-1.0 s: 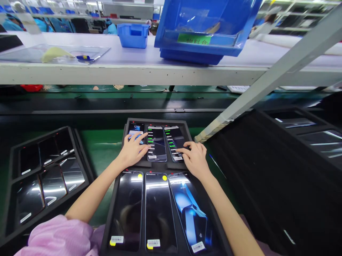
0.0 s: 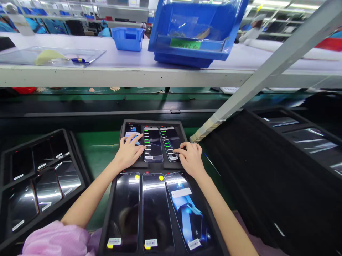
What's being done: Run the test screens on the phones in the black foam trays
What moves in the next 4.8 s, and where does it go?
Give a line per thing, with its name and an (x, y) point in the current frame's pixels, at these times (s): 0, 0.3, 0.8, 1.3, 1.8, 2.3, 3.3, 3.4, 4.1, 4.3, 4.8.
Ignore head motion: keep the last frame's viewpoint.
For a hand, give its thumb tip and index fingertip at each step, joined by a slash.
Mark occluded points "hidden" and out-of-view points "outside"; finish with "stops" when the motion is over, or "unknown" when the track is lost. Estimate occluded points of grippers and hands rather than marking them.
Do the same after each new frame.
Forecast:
left hand: (142, 147)/(145, 149) (141, 145)/(144, 147) (144, 150)/(148, 151) (134, 155)/(141, 152) (148, 146)/(150, 145) (151, 146)/(151, 149) (108, 179)/(121, 174) (107, 175)/(119, 170) (130, 132)/(131, 125) (129, 142)/(132, 135) (129, 150)/(129, 134)
right hand: (183, 152)/(173, 153) (183, 152)/(174, 154) (183, 152)/(174, 154) (187, 159)/(175, 158) (183, 149)/(176, 145) (182, 151)/(171, 147) (197, 200)/(184, 190) (202, 205)/(189, 193) (197, 204)/(190, 188) (201, 219)/(193, 203) (208, 234)/(206, 209)

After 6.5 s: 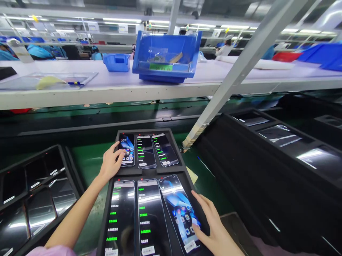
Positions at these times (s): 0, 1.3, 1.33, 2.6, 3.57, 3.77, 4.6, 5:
left hand: (122, 153)/(127, 153) (122, 155)/(128, 163) (122, 153)/(128, 160) (120, 150)/(126, 151) (117, 147)/(119, 140) (119, 148)/(121, 142) (123, 152)/(128, 153) (144, 154)/(146, 159)
right hand: (195, 221)/(193, 193) (193, 210)/(191, 192) (193, 210)/(192, 191) (192, 209)/(184, 197) (192, 198)/(182, 189) (183, 186)/(175, 178) (174, 150)/(167, 155) (173, 150)/(168, 156)

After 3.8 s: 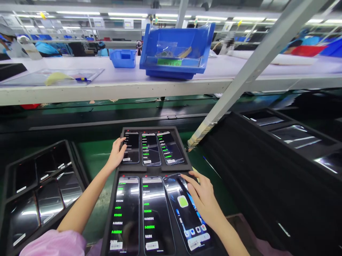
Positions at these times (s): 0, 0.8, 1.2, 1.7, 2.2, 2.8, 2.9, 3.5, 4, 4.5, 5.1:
left hand: (124, 144)/(126, 138) (128, 148)/(133, 150) (149, 151)/(151, 157) (130, 184)/(137, 188) (118, 160)/(125, 158) (143, 160)/(145, 156) (143, 160)/(145, 156) (118, 202)/(113, 178) (115, 224)/(112, 186) (121, 200)/(122, 181) (142, 159)/(144, 155)
right hand: (188, 184)/(180, 176) (179, 148)/(171, 153) (179, 148)/(173, 154) (172, 165)/(164, 170) (174, 158)/(168, 155) (178, 151)/(170, 152) (177, 151)/(169, 153) (178, 220)/(162, 215) (169, 231)/(156, 227) (179, 204)/(167, 197) (179, 158)/(171, 157)

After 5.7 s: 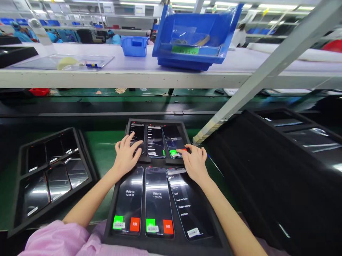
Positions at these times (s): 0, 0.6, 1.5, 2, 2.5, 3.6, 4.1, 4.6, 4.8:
left hand: (139, 149)/(142, 143) (147, 156)/(150, 151) (128, 180)/(133, 170) (150, 157)/(150, 150) (123, 184)/(121, 165) (120, 211)/(113, 181) (119, 220)/(114, 181) (118, 211)/(113, 181) (127, 186)/(131, 169)
right hand: (184, 152)/(176, 151) (182, 153)/(174, 153) (186, 180)/(173, 175) (183, 151)/(176, 150) (185, 197)/(172, 189) (170, 226)/(157, 219) (168, 229)/(154, 224) (167, 222)/(155, 217) (185, 181)/(174, 178)

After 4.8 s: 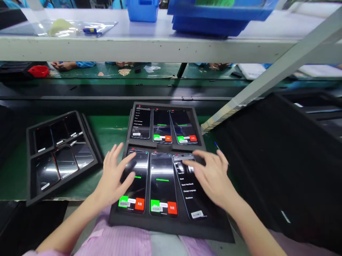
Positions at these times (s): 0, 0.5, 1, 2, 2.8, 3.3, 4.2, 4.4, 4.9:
left hand: (132, 170)/(136, 153) (155, 140)/(156, 135) (132, 114)/(131, 109) unknown
right hand: (194, 167)/(181, 164) (190, 138)/(182, 139) (191, 119)/(181, 122) (193, 154)/(180, 158) (201, 131)/(187, 135) (182, 113)/(173, 117) (182, 113)/(174, 117) (190, 124)/(178, 128) (199, 172)/(184, 172)

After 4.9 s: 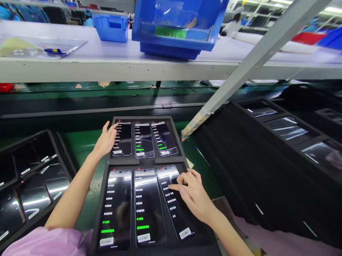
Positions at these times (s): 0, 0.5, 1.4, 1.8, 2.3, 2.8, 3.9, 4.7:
right hand: (181, 186)/(167, 187) (177, 147)/(166, 148) (178, 176)/(166, 180) (177, 179)/(166, 185) (177, 179)/(167, 185) (177, 180)/(166, 183) stops

